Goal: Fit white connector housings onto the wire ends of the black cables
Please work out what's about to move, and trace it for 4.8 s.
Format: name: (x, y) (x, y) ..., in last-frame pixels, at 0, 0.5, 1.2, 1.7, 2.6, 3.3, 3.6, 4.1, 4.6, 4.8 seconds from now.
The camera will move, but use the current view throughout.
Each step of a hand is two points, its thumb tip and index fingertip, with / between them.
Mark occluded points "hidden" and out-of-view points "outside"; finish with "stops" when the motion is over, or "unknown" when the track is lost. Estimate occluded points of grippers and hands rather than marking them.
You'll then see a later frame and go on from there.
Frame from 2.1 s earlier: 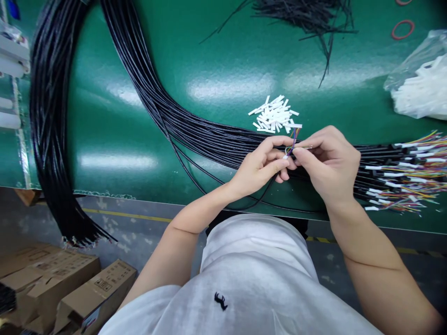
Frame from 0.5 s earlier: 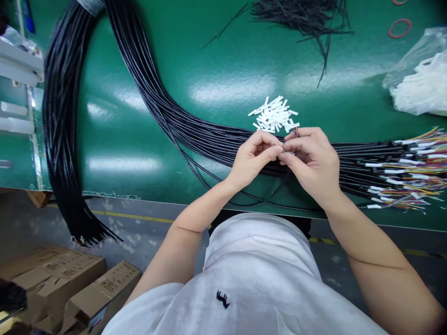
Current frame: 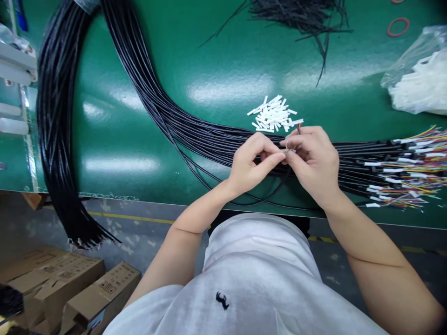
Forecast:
black cable with colored wire ends: (272, 194) (272, 195) (279, 194) (278, 196) (268, 203) (272, 201) stops
white connector housing: (298, 122) (291, 125) (300, 120) (301, 129) (282, 145) (282, 149) (282, 149) (284, 151) (281, 142) (284, 140)
left hand: (287, 156)/(279, 157) (277, 144)/(271, 147) (291, 159)/(278, 154) (289, 150)/(275, 156) (284, 148)/(287, 141) (286, 149)/(284, 143) (287, 147)/(285, 143) (290, 153)/(285, 147) (277, 142)/(281, 132) (281, 154)/(281, 149)
right hand: (284, 151)/(280, 147) (276, 156)/(275, 150) (287, 146)/(291, 150) (285, 152)/(285, 156) (284, 160)/(283, 163) (292, 153)/(290, 158) (291, 154)/(290, 158) (290, 154)/(289, 159) (287, 150)/(283, 151) (287, 149)/(283, 152)

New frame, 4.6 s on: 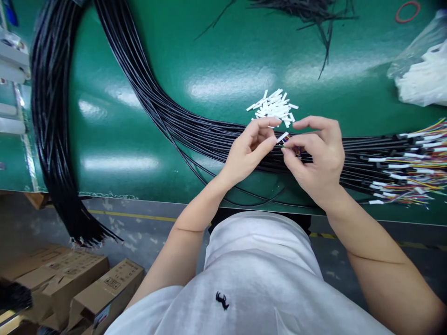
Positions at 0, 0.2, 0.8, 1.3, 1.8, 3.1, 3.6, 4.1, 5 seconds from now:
black cable with colored wire ends: (271, 198) (272, 198) (272, 201) (268, 202) (268, 198) (271, 200) (302, 210) (299, 214) (257, 198)
white connector housing: (282, 138) (285, 135) (284, 142) (277, 144) (273, 146) (284, 149) (394, 238) (401, 242) (413, 249)
left hand: (278, 138)/(282, 128) (282, 150)/(281, 145) (283, 136)/(286, 131) (288, 144)/(289, 134) (279, 150)/(285, 142) (286, 155)/(279, 146) (295, 191)/(299, 181) (258, 206)/(266, 202) (247, 146)/(255, 136)
right hand: (288, 146)/(284, 147) (288, 146)/(284, 148) (286, 154)/(283, 159) (279, 161)/(280, 167) (287, 155)/(285, 158) (286, 153)/(284, 158) (375, 203)/(396, 204) (358, 195)/(364, 192) (320, 213)/(324, 206)

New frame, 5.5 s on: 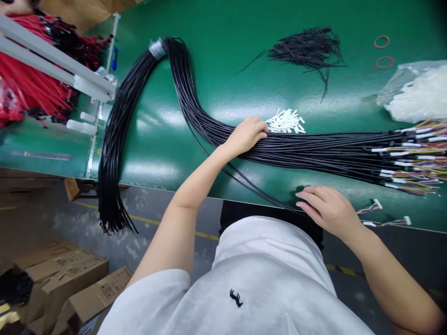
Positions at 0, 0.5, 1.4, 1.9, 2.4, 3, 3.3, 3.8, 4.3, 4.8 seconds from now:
black cable with colored wire ends: hidden hidden (278, 121) (285, 164) (294, 184) (287, 189) (285, 176) (279, 197) (281, 178) (282, 178)
left hand: (263, 134)/(265, 135) (249, 136)/(252, 134) (229, 117)/(234, 121) (233, 176)/(231, 178) (277, 204)/(276, 206) (274, 208)/(266, 210) (273, 190)/(262, 192) (282, 154)/(276, 152) (285, 139)/(276, 147) (282, 138)/(280, 140)
right hand: (299, 199)/(298, 196) (300, 192)/(299, 192) (300, 194)/(297, 192) (379, 101)/(348, 120) (297, 167)/(280, 177) (297, 153)/(286, 166) (313, 143)/(312, 148) (277, 166)/(281, 174) (279, 145)/(285, 150) (281, 144)/(288, 153)

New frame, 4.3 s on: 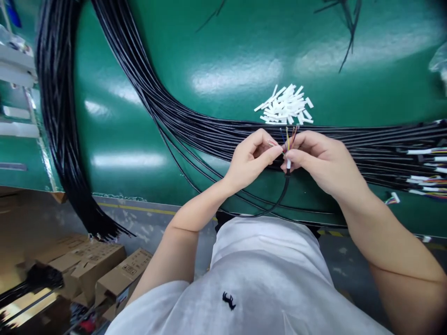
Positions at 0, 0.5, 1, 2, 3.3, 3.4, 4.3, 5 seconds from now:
black cable with colored wire ends: (281, 198) (282, 201) (286, 203) (290, 199) (286, 197) (287, 197) (286, 195) (286, 201)
white connector housing: hidden hidden hidden (275, 126) (282, 153) (282, 153) (274, 145) (284, 150)
left hand: (287, 146)/(273, 151) (283, 148)/(280, 143) (290, 154)/(269, 158) (272, 130)/(273, 128) (292, 154)/(284, 151) (294, 155)/(283, 153) (281, 141)/(278, 144) (293, 147)/(280, 152)
right hand: (278, 154)/(286, 155) (281, 153)/(290, 160) (274, 164)/(285, 156) (294, 149)/(293, 151) (292, 150)/(292, 159) (292, 151)/(290, 159) (297, 139)/(302, 141) (284, 157)/(288, 155)

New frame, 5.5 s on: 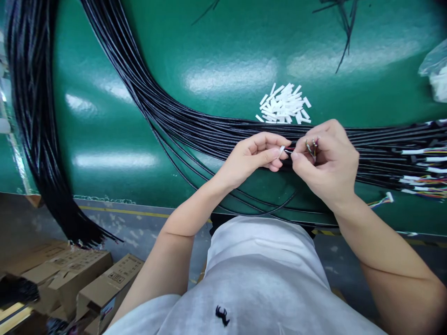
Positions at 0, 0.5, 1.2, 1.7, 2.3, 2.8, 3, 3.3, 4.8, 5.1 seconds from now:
white connector housing: (281, 151) (283, 150) (283, 154) (277, 146) hidden hidden hidden (284, 151) (281, 151) (273, 145)
left hand: (287, 151)/(287, 143) (289, 150)/(285, 147) (294, 158)/(285, 153) (286, 139)/(275, 144) (284, 138)/(272, 143) (290, 145)/(278, 149) (293, 149)/(277, 154) (291, 152)/(286, 149) (292, 154)/(282, 148) (279, 145)/(280, 144)
right hand: (293, 150)/(297, 158) (295, 150)/(298, 158) (293, 153)/(293, 159) (301, 137)/(299, 144) (298, 138)/(301, 138) (284, 158)/(285, 155) (278, 162)/(287, 155) (294, 151)/(299, 158) (288, 155)/(292, 157) (300, 139)/(299, 144)

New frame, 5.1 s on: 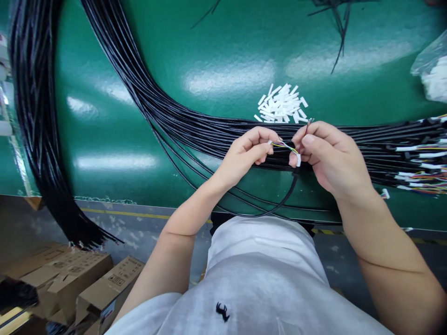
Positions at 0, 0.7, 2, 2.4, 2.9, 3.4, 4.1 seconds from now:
left hand: (276, 144)/(278, 142) (270, 145)/(274, 143) (297, 148)/(275, 152) (289, 141)/(275, 146) (292, 167)/(277, 145) (278, 142)/(271, 132) (280, 155)/(277, 118)
right hand: (297, 137)/(296, 142) (293, 138)/(298, 142) (284, 152)/(287, 156) (295, 137)/(301, 143) (294, 136)/(301, 145) (299, 136)/(302, 142) (290, 148)/(294, 147)

